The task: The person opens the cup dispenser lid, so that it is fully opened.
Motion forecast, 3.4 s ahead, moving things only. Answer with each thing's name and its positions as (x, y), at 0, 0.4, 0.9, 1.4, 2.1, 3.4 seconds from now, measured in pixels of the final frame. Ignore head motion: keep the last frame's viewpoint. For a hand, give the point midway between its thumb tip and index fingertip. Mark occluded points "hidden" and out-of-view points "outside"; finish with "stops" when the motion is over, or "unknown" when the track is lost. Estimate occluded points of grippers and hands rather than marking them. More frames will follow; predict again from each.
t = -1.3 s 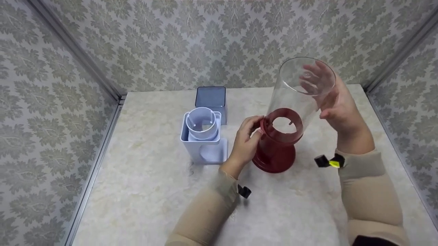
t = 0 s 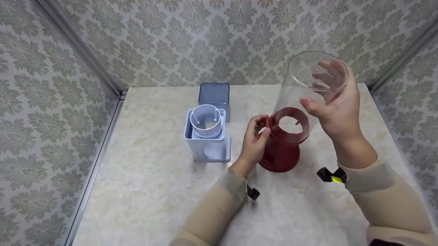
clear plastic cylindrical dispenser lid: (307, 96) (326, 72) (315, 54) (286, 76) (277, 85) (276, 88)
right hand: (310, 79) (332, 54) (321, 38) (291, 57) (279, 70) (280, 73)

